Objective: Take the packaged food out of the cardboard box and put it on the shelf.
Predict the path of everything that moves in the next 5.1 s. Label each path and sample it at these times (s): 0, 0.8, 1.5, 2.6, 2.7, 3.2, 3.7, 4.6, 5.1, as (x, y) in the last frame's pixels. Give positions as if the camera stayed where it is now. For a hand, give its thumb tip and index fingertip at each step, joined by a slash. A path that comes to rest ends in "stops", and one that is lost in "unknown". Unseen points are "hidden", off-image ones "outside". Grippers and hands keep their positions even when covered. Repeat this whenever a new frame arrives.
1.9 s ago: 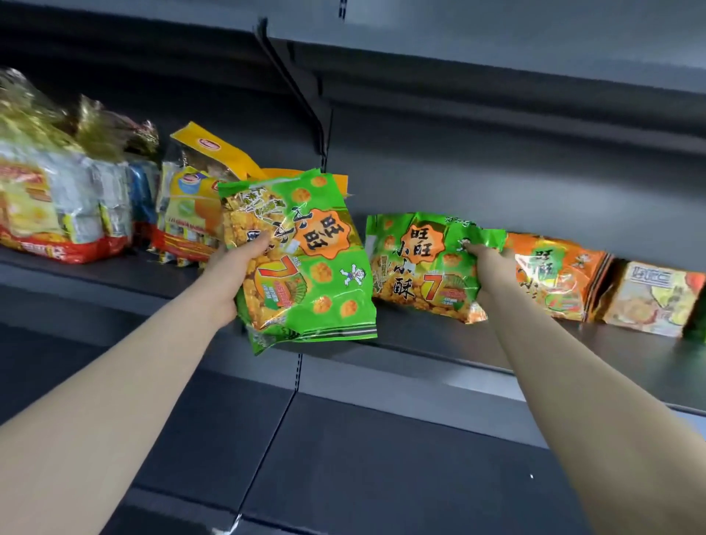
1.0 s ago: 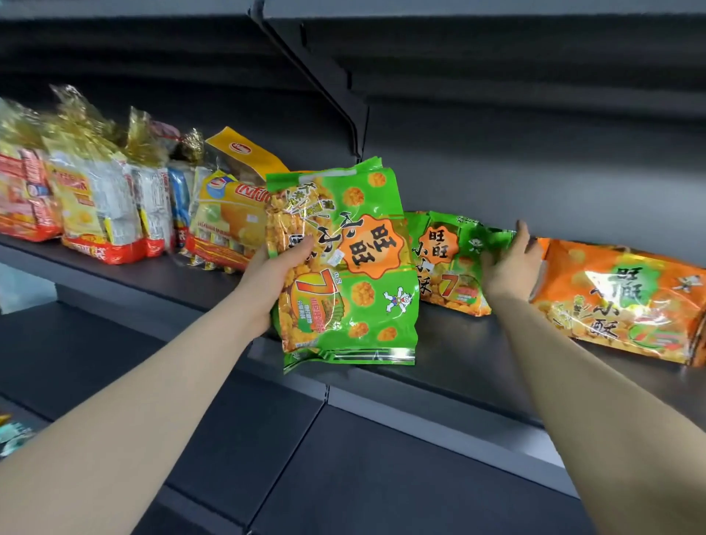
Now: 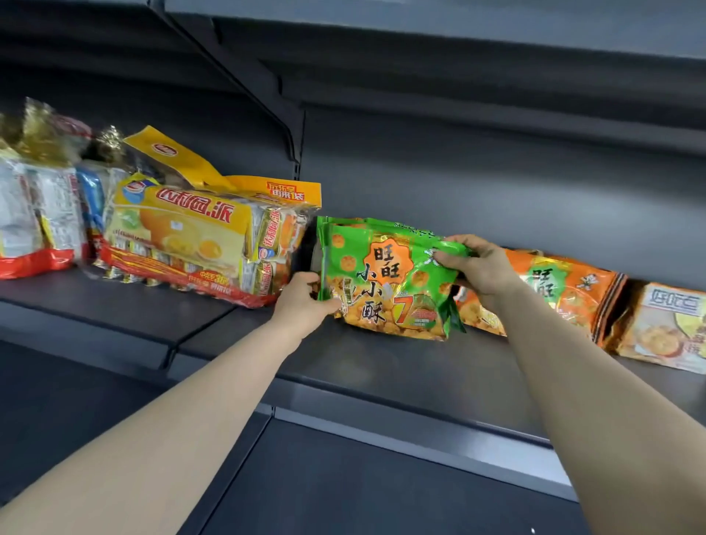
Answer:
green rice cracker bag: (386, 279) (361, 275) stops
left hand: (341, 301)/(315, 275) (321, 297)/(314, 276) (179, 400)/(198, 371) outside outside outside outside outside outside
right hand: (431, 261)/(440, 247) (417, 279)/(422, 248) (308, 411)/(302, 379) outside outside outside outside outside outside

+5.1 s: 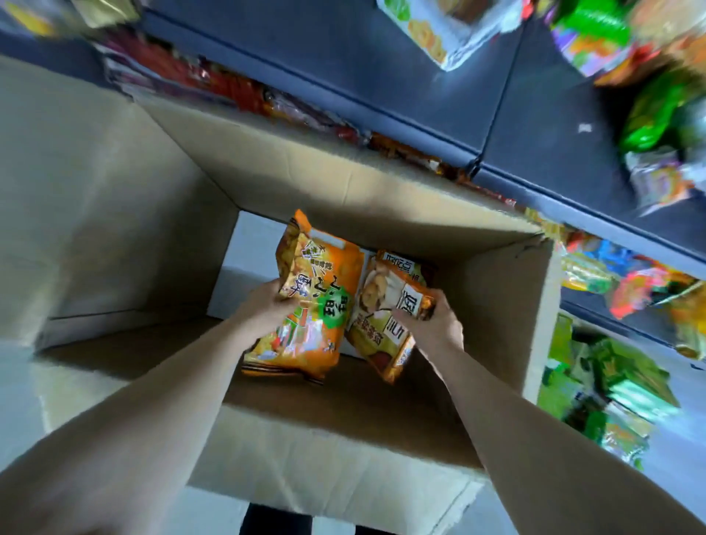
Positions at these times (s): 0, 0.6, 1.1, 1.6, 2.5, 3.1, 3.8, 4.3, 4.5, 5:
orange rice cracker bag: (308, 300) (404, 403) hidden hidden hidden hidden hidden hidden hidden hidden
walnut biscuit pack: (388, 317) (630, 386) hidden hidden hidden hidden hidden hidden hidden hidden
left hand: (301, 300)/(301, 294) (339, 404)/(338, 347) unknown
right hand: (395, 307)/(419, 293) outside unknown

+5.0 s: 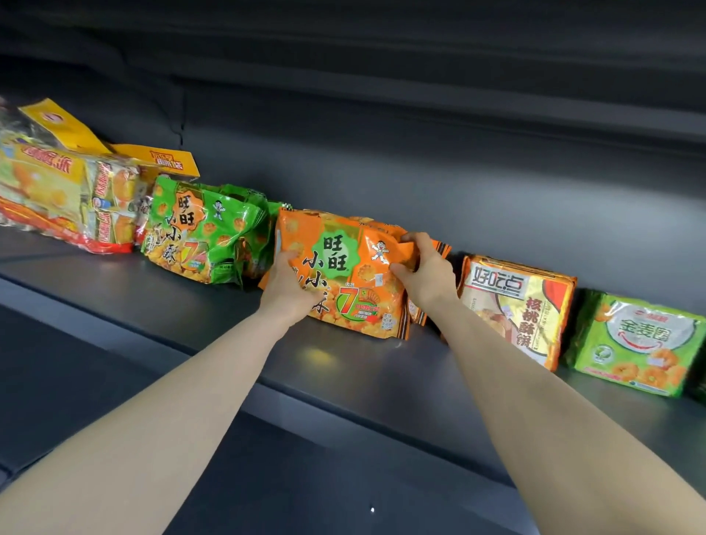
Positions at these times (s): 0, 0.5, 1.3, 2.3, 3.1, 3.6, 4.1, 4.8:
orange rice cracker bag: (343, 272) (346, 276) (308, 276) stops
left hand: (320, 293)/(295, 252) (314, 290)/(297, 254) (73, 398)/(91, 365) outside outside outside outside outside
right hand: (393, 262)/(403, 239) (400, 272)/(414, 237) (190, 409)/(196, 374) outside outside outside outside outside

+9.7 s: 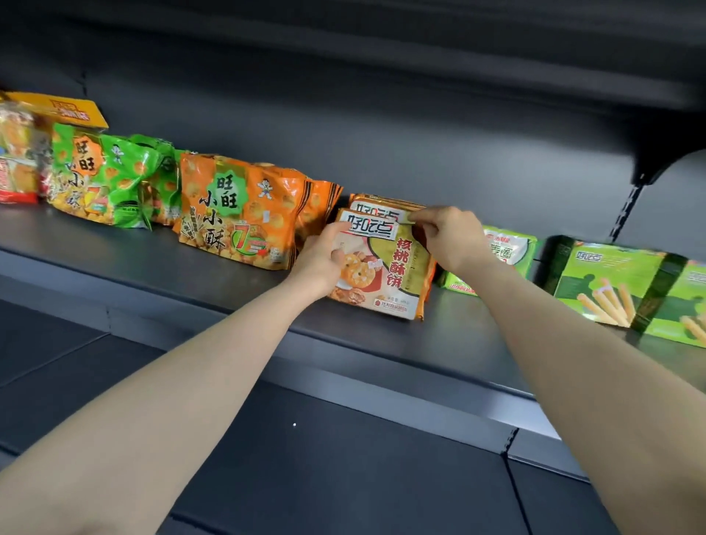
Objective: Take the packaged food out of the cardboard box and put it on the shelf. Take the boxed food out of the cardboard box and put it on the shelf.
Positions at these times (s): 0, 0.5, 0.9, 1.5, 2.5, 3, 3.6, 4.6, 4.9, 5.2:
walnut biscuit pack: (381, 265) (370, 264) (341, 270) hidden hidden hidden hidden hidden hidden hidden
left hand: (338, 248)/(348, 221) (324, 244)/(331, 219) (259, 296)/(275, 273) outside outside outside outside outside outside outside
right hand: (432, 223)/(409, 216) (416, 233)/(402, 217) (351, 307)/(347, 286) outside outside outside outside outside outside outside

